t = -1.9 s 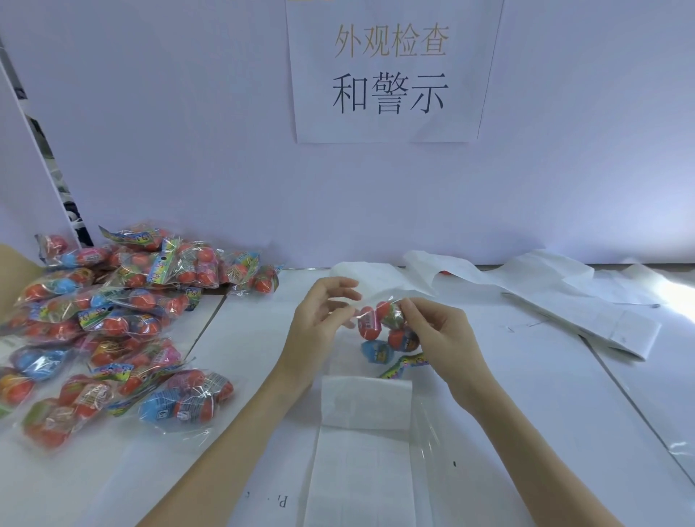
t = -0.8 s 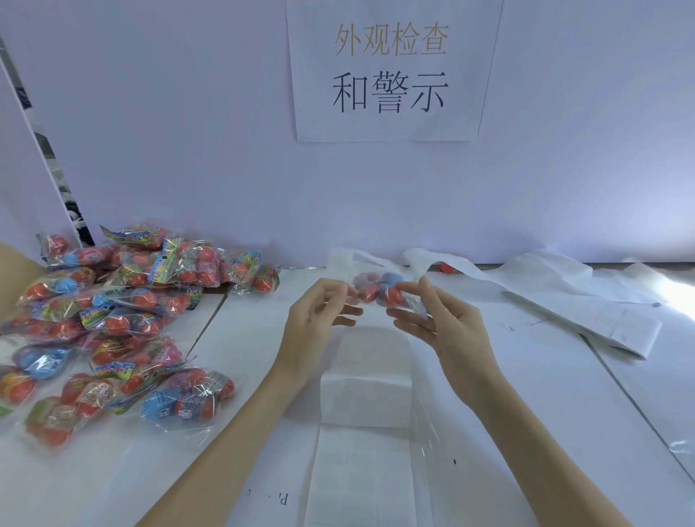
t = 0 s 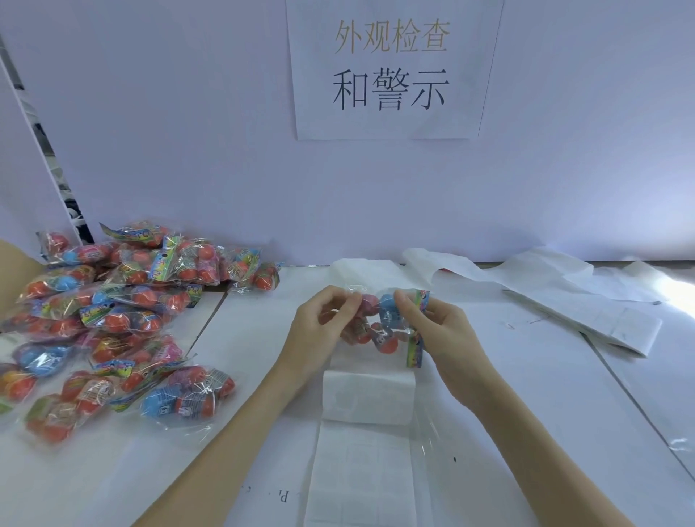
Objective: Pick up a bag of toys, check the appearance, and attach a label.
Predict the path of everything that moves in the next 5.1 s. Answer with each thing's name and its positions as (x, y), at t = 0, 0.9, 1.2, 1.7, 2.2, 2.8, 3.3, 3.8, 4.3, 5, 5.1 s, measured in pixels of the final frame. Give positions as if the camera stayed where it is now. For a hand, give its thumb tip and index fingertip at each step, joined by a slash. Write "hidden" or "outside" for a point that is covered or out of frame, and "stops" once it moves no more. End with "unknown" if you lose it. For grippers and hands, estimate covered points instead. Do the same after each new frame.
clear bag of red and blue toy eggs: (386, 323) (388, 307) (390, 308) (396, 305) (390, 308) (390, 314) (380, 319) (354, 299) (352, 294) (363, 291) (363, 292)
long white strip of warning labels: (368, 394) (368, 394) (368, 394) (368, 394) (368, 394) (368, 394) (368, 394) (368, 394) (368, 394) (383, 356) (383, 352)
left hand: (355, 294)/(360, 302) (350, 297)/(353, 299) (353, 299)/(358, 295) (364, 307)/(366, 293) (361, 318)/(372, 287) (353, 293)/(362, 288) (369, 300)/(374, 298) (329, 282)/(343, 285) (347, 301)/(331, 256) (376, 324)/(377, 315) (372, 318)/(375, 314)
right hand: (397, 293)/(382, 301) (406, 296)/(396, 297) (416, 288)/(398, 298) (423, 285)/(405, 293) (406, 311)/(413, 288) (409, 285)/(394, 282) (404, 288)/(384, 302) (395, 307)/(375, 312) (375, 316)/(366, 304) (394, 315)/(390, 325) (391, 317)/(386, 329)

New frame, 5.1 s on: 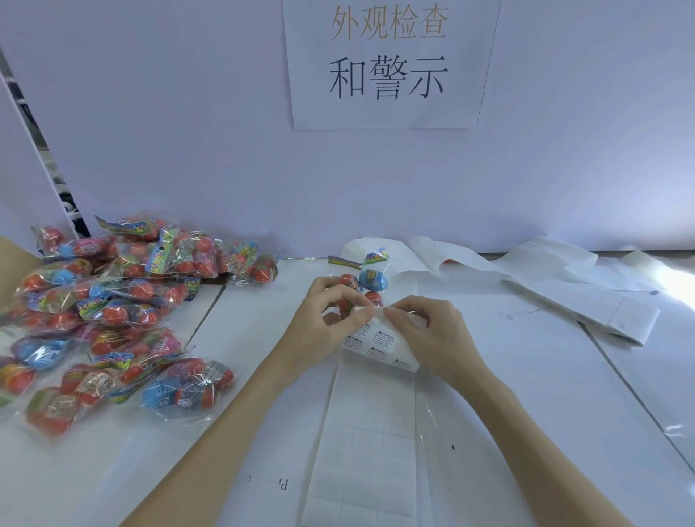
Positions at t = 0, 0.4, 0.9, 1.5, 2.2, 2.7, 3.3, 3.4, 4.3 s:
clear bag of red and blue toy eggs: (362, 283) (347, 275) (345, 273) (358, 277) (366, 282) (354, 278) (353, 281) (351, 277) (361, 283)
long white strip of warning labels: (381, 342) (377, 326) (374, 322) (378, 320) (385, 322) (382, 319) (383, 318) (384, 317) (374, 328)
left hand: (370, 309)/(373, 305) (348, 289)/(346, 307) (342, 290)/(362, 281) (347, 300)/(362, 286) (365, 297)/(365, 305) (355, 289)/(360, 291) (350, 277)/(357, 301) (356, 282)/(363, 290) (357, 294)/(352, 315)
right hand: (389, 308)/(385, 320) (403, 281)/(385, 302) (403, 294)/(389, 287) (403, 294)/(386, 284) (410, 282)/(405, 305) (392, 296)/(393, 291) (403, 281)/(404, 311) (406, 281)/(408, 312) (388, 298)/(384, 299)

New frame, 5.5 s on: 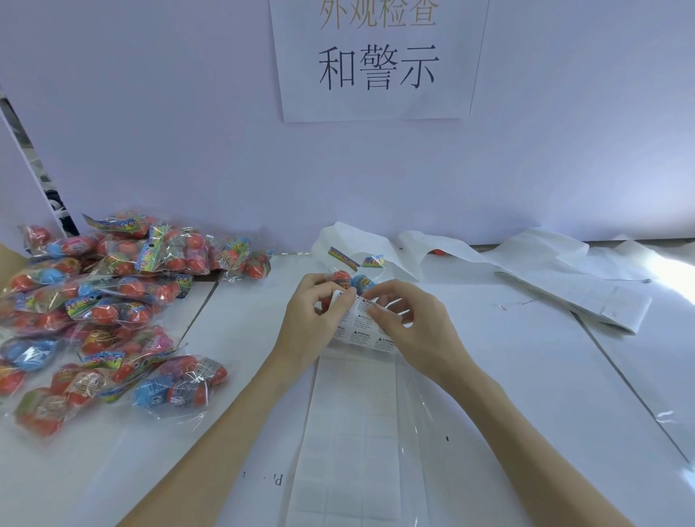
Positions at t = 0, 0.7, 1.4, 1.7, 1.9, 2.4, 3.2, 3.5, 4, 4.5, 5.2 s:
clear bag of red and blue toy eggs: (353, 280) (351, 281) (327, 264) (352, 274) (352, 275) (351, 276) (352, 271) (357, 274) (360, 278) hidden hidden
clear bag of red and green toy eggs: (254, 265) (254, 265) (254, 265) (254, 265) (254, 265) (254, 265) (254, 265) (254, 265) (254, 265) (254, 265) (327, 250)
long white strip of warning labels: (365, 326) (362, 326) (352, 374) stops
small white warning label: (367, 309) (363, 307) (398, 279) (370, 292) (369, 294) (366, 296) (366, 290) (368, 297) (375, 294) hidden hidden
left hand: (351, 289)/(356, 303) (348, 288)/(353, 302) (333, 279)/(335, 264) (361, 299)/(353, 264) (350, 296)/(353, 265) (356, 289)/(348, 267) (355, 284)/(347, 264) (362, 289)/(354, 269) (338, 268)/(325, 232) (290, 290)/(273, 284) (333, 275)/(318, 237)
right hand: (368, 306)/(364, 300) (369, 307)/(365, 296) (415, 286)/(398, 271) (386, 291)/(389, 263) (384, 296)/(387, 266) (380, 298)/(380, 270) (380, 288)/(361, 293) (375, 284)/(363, 304) (375, 290)/(374, 315) (418, 280)/(404, 221) (396, 279)/(378, 264)

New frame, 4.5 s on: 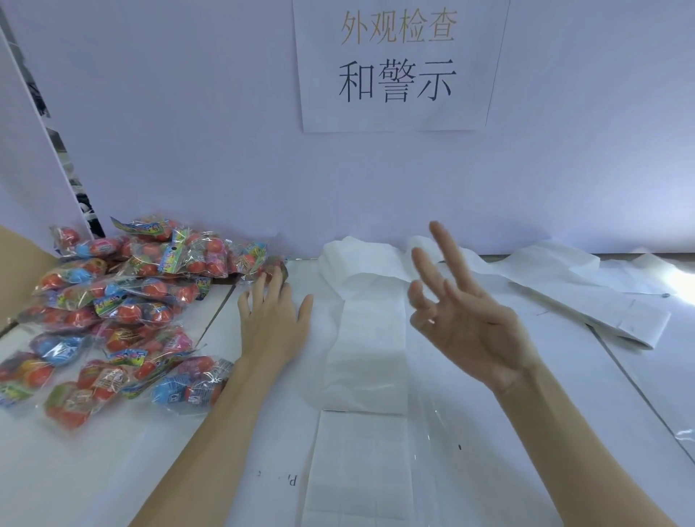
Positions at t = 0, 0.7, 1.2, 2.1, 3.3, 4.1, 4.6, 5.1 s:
clear bag of red and green toy eggs: (270, 269) (344, 257) (383, 278) (381, 314) (389, 335) (384, 328) (383, 328) (377, 320)
left hand: (305, 295)/(288, 288) (349, 281)/(336, 244) (371, 282)/(349, 258) (356, 287)/(347, 306) (371, 294)/(375, 304) (359, 289)/(365, 296) (358, 287)/(370, 294) (347, 276)/(356, 289)
right hand: (433, 289)/(421, 230) (411, 286)/(393, 271) (400, 290)/(402, 277) (418, 287)/(385, 295) (404, 281)/(377, 312) (420, 278)/(380, 315) (380, 301)/(377, 301) (404, 287)/(399, 325)

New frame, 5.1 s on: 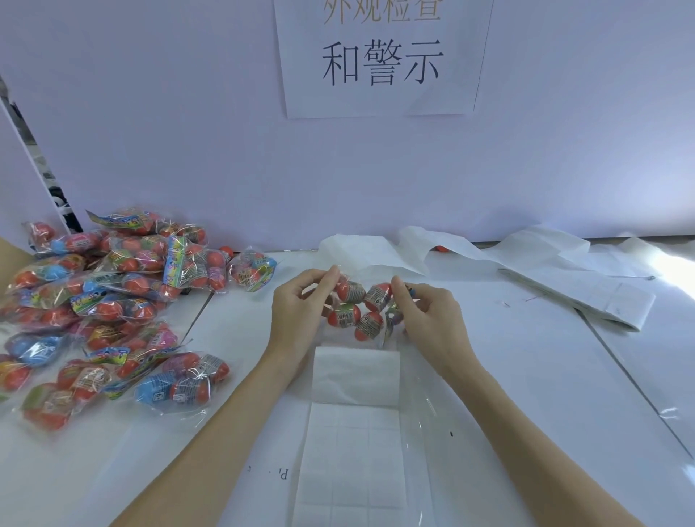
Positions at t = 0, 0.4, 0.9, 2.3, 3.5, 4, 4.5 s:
clear bag of red and green toy eggs: (367, 310) (372, 283) (382, 302) (364, 297) (351, 290) (327, 274) (322, 262)
long white strip of warning labels: (356, 375) (356, 375) (356, 375) (356, 375) (356, 375) (356, 375) (371, 328)
left hand: (335, 266)/(345, 279) (332, 260)/(349, 264) (358, 279)/(369, 277) (346, 278)/(359, 273) (325, 270)/(325, 291) (297, 258)/(308, 275) (323, 269)/(315, 233)
right hand: (394, 276)/(389, 315) (398, 268)/(379, 269) (402, 266)/(390, 271) (395, 280)/(385, 279) (375, 293)/(364, 302) (347, 351)/(368, 280) (396, 290)/(396, 297)

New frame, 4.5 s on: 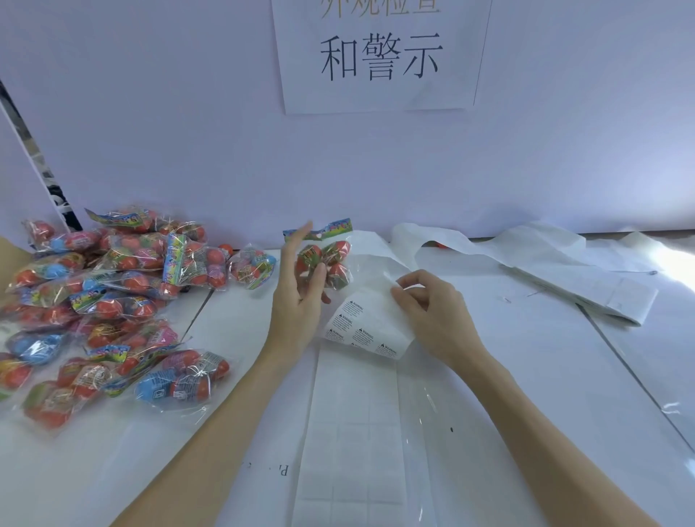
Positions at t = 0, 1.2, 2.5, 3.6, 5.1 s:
clear bag of red and green toy eggs: (321, 259) (333, 270) (342, 271) (342, 273) (346, 266)
long white strip of warning labels: (369, 324) (364, 307) (376, 308) (374, 314) (373, 367)
small white warning label: hidden hidden (373, 285) (386, 293) (406, 260)
left hand: (322, 265)/(314, 229) (357, 281)/(353, 275) (355, 286)/(358, 283) (354, 282)/(356, 289) (358, 285)/(338, 241)
right hand: (396, 286)/(396, 293) (366, 299)/(369, 280) (400, 292)/(382, 280) (401, 303)/(389, 294) (386, 272)/(410, 259)

